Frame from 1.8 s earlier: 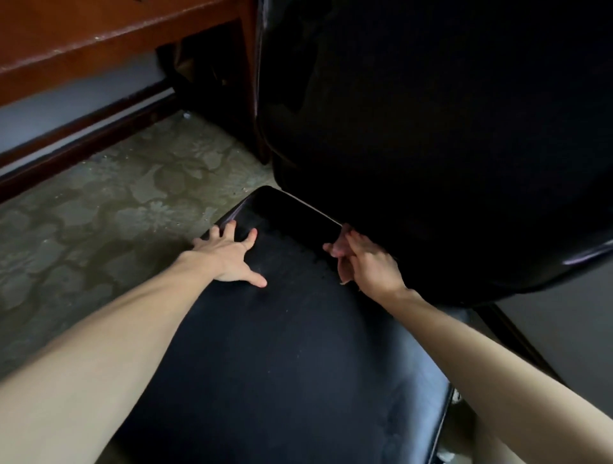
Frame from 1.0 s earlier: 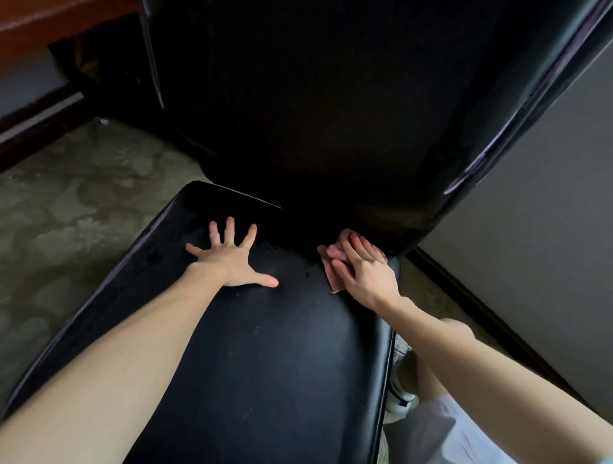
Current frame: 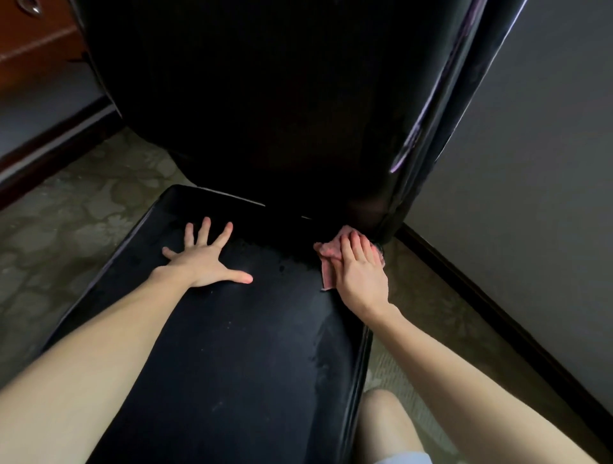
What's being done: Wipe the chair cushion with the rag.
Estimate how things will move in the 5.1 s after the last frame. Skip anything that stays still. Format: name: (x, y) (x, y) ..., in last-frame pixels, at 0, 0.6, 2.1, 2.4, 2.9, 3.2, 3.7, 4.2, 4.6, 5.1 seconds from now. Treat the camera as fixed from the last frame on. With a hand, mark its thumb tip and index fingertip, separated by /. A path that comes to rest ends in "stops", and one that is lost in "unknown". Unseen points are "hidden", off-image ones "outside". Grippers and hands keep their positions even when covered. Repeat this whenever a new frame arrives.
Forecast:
pink rag: (334, 254) (294, 239) (199, 216) (219, 221) (183, 191) (188, 199) (172, 226) (179, 214) (164, 226) (113, 270)
black leather office chair: (273, 215) (271, 213) (304, 229) (304, 229) (283, 226) (274, 230) (241, 260) (226, 261) (177, 270) (100, 293)
left hand: (253, 282)/(229, 223) (245, 276)/(225, 224) (174, 227)/(184, 205) (206, 231)/(222, 209) (186, 212)/(205, 185) (188, 208)/(208, 185) (167, 224)/(183, 201) (172, 217)/(190, 194) (155, 222)/(173, 200) (106, 271)/(131, 252)
right hand: (337, 253)/(346, 233) (290, 237)/(304, 221) (213, 225)/(235, 203) (229, 243)/(252, 225) (204, 237)/(233, 226) (204, 238)/(233, 226) (184, 235)/(214, 222) (182, 242)/(211, 224) (152, 261)/(182, 241) (144, 263)/(177, 244)

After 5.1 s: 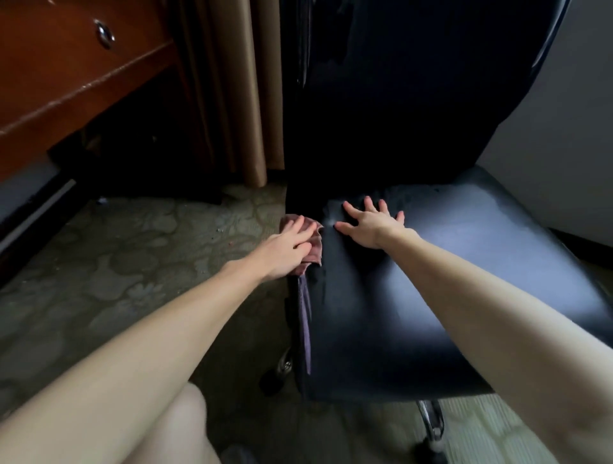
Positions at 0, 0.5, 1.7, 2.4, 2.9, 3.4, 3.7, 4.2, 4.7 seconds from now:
pink rag: (306, 243) (309, 234) (302, 266) (300, 304) (303, 335) (312, 257) (319, 296) (315, 246) (320, 266)
left hand: (307, 241)/(315, 220) (312, 233)/(318, 214) (305, 267)/(312, 240) (298, 294)/(300, 259) (302, 329)/(309, 289) (314, 255)/(313, 231) (320, 290)/(322, 259) (315, 243)/(313, 221) (321, 264)/(321, 238)
right hand: (337, 221)/(346, 201) (340, 253)/(348, 228) (339, 256)/(346, 231) (338, 255)/(345, 231) (344, 260)/(349, 236) (352, 267)/(353, 241) (357, 272)/(356, 245) (354, 268)/(354, 242) (359, 271)/(357, 243)

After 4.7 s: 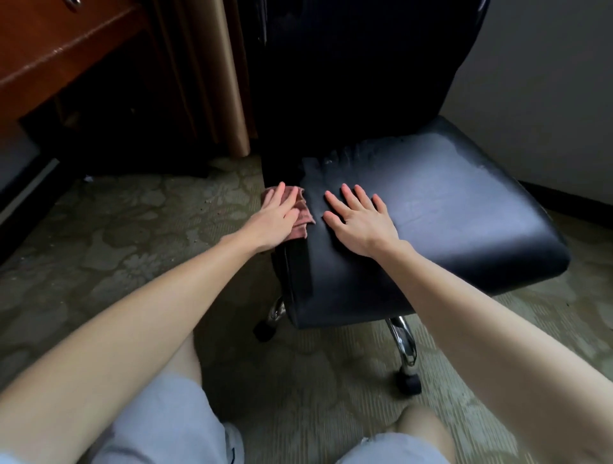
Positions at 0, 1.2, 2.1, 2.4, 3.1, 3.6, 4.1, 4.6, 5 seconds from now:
pink rag: (295, 211) (289, 189) (289, 163) (292, 143) (295, 141) (285, 173) (294, 145) (293, 137) (288, 161)
left hand: (295, 208)/(295, 187) (290, 186)/(287, 166) (289, 158)/(292, 143) (290, 137)/(289, 125) (292, 133)/(291, 122) (284, 165)/(289, 149) (292, 142)/(293, 128) (289, 130)/(289, 119) (289, 158)/(292, 140)
right hand: (328, 212)/(328, 189) (318, 199)/(324, 178) (314, 169)/(324, 154) stops

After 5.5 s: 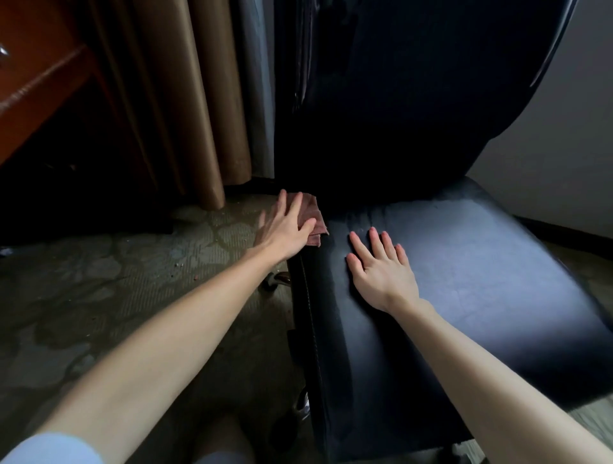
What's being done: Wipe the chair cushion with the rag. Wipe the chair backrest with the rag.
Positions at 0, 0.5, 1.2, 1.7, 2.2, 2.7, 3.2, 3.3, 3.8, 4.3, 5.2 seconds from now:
pink rag: (306, 219) (305, 228) (402, 122) hidden hidden outside outside outside outside outside outside
black leather office chair: (397, 206) (397, 206) (397, 206) (397, 206) (397, 206) (397, 206) (397, 206) (397, 206) (397, 206) outside outside
left hand: (311, 219)/(299, 194) (315, 237)/(306, 218) (385, 152)/(371, 71) unknown
right hand: (351, 254)/(353, 230) (350, 254)/(352, 230) (413, 89)/(400, 111) unknown

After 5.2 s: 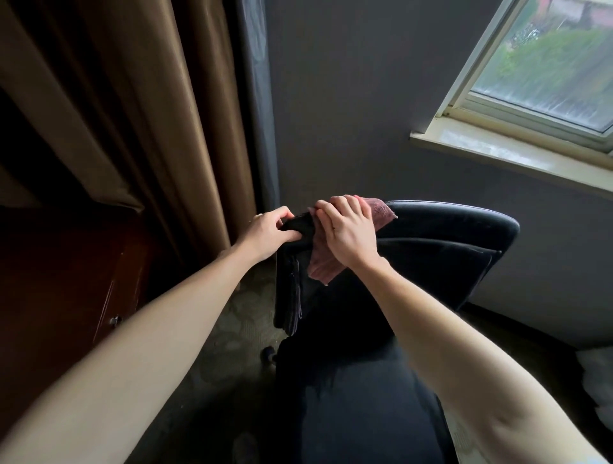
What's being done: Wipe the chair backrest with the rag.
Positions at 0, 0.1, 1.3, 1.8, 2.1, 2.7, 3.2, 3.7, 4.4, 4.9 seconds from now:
pink rag: (343, 237) (368, 234) (412, 228) (474, 238) (479, 241) (481, 244) (446, 234) (376, 225) (355, 231) (388, 227)
black leather office chair: (369, 325) (367, 322) (356, 319) (345, 316) (343, 314) (350, 315) (357, 319) (364, 318) (368, 318) (371, 320)
left hand: (301, 233)/(291, 229) (301, 234)/(292, 230) (369, 182)/(343, 167) (438, 192)/(412, 169) (437, 191)/(409, 171) (404, 188)/(376, 165) (376, 189)/(346, 168) (306, 198)/(287, 181) (308, 198)/(289, 180) (300, 192)/(270, 174)
right hand: (325, 210)/(323, 206) (356, 203)/(356, 200) (410, 197)/(401, 203) (486, 207)/(467, 207) (520, 212)/(499, 208) (504, 212)/(488, 212) (444, 201)/(433, 207) (349, 202)/(346, 212) (346, 200)/(345, 209) (379, 195)/(377, 207)

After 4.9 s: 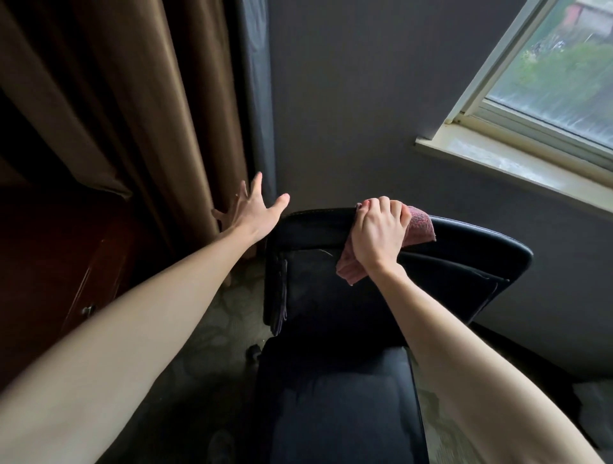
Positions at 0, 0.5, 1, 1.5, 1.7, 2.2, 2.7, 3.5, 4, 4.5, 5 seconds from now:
pink rag: (378, 239) (309, 240) (421, 248) (481, 268) (469, 264) (466, 261) (453, 249) (473, 294) (439, 283) (442, 288) (397, 290)
black leather office chair: (359, 330) (352, 334) (385, 332) (417, 333) (408, 330) (392, 326) (385, 325) (377, 338) (376, 334) (378, 336) (375, 331)
left hand: (286, 194)/(257, 171) (260, 197)/(235, 173) (373, 196)/(356, 163) (441, 199)/(419, 172) (445, 202)/(425, 174) (410, 199)/(385, 179) (389, 197)/(364, 182) (386, 199)/(358, 190) (383, 198)/(363, 194) stops
right hand: (371, 204)/(368, 216) (286, 213)/(290, 220) (432, 215)/(426, 215) (500, 235)/(483, 239) (483, 229)/(470, 234) (495, 228)/(479, 228) (442, 215)/(431, 210) (511, 272)/(500, 277) (456, 259)/(449, 255) (470, 258)/(461, 264) (431, 263)/(425, 267)

